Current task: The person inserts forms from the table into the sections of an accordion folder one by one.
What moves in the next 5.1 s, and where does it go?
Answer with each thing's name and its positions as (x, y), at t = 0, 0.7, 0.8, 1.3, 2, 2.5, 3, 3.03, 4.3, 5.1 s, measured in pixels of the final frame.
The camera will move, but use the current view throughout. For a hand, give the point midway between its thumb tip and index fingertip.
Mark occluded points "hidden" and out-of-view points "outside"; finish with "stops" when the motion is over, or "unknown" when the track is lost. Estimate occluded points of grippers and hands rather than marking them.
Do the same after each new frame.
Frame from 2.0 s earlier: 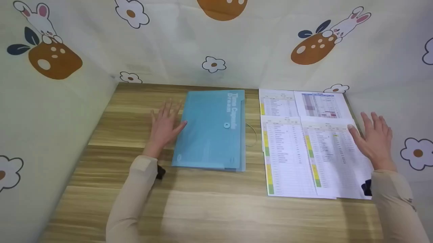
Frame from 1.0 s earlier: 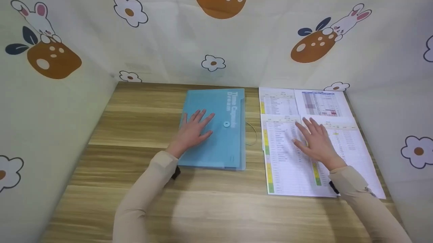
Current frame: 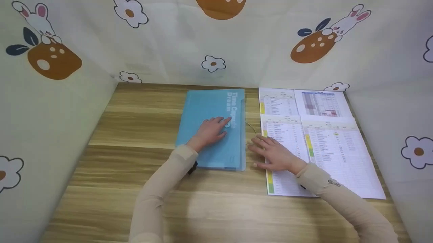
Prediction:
left hand: (226, 127) (228, 126) (228, 126) (231, 126) (232, 123) (237, 122) (224, 107) (223, 107) (204, 100) (203, 100)
right hand: (249, 158) (242, 166) stops

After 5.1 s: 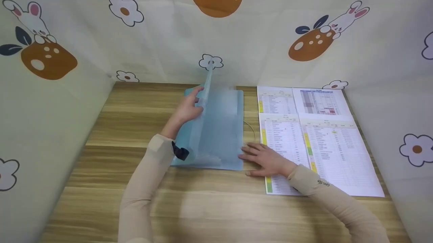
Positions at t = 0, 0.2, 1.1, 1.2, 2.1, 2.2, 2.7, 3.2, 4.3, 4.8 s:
printed form with yellow-green margin: (340, 155) (340, 155) (340, 155) (340, 155) (340, 155) (340, 155) (340, 155) (337, 153) hidden (336, 147)
right hand: (240, 166) (241, 166) (295, 136) (305, 133) (357, 139) (360, 140) (360, 144) (361, 148) unknown

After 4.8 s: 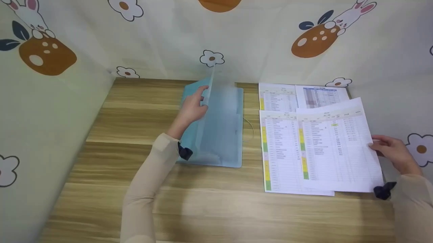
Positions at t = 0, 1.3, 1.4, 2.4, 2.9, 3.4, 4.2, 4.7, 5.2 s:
printed form with yellow-green margin: (338, 146) (324, 130) (322, 130) (299, 122) (290, 119) (280, 114) (267, 112) (260, 106) (253, 106)
right hand: (365, 142) (356, 127) (354, 127) (330, 121) (321, 118) (311, 112) (295, 101) (286, 95) (278, 94)

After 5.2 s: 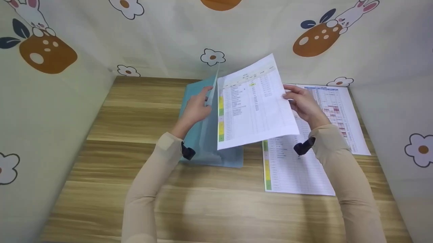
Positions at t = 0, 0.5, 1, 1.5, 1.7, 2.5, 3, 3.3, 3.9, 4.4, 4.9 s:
printed form with yellow-green margin: (254, 105) (247, 103) (243, 105) (238, 108) (234, 109) (228, 112) (226, 113) (223, 114) stops
right hand: (279, 93) (274, 91) (270, 95) (264, 101) (260, 101) (245, 102) (239, 105) (235, 106) (230, 108) (228, 108) (228, 112)

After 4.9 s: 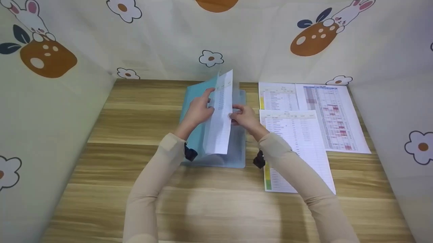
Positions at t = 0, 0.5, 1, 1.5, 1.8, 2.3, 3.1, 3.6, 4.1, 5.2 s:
right hand: (227, 112) (228, 115) (231, 114) (232, 112) (230, 105) (228, 101) (228, 102) (238, 98) (262, 97) (316, 130)

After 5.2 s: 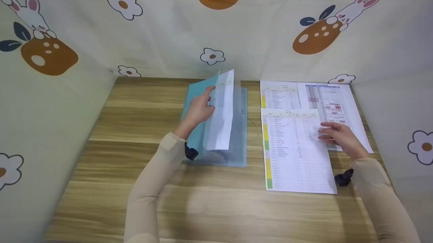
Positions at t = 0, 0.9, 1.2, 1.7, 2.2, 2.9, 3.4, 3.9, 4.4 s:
printed form with yellow-green margin: (296, 149) (296, 149) (294, 150) (294, 151) (293, 151) (298, 147) (303, 138) (299, 128) (289, 120)
right hand: (318, 129) (323, 139) (322, 139) (318, 142) (319, 142) (326, 137) (332, 132) (331, 127) (324, 118)

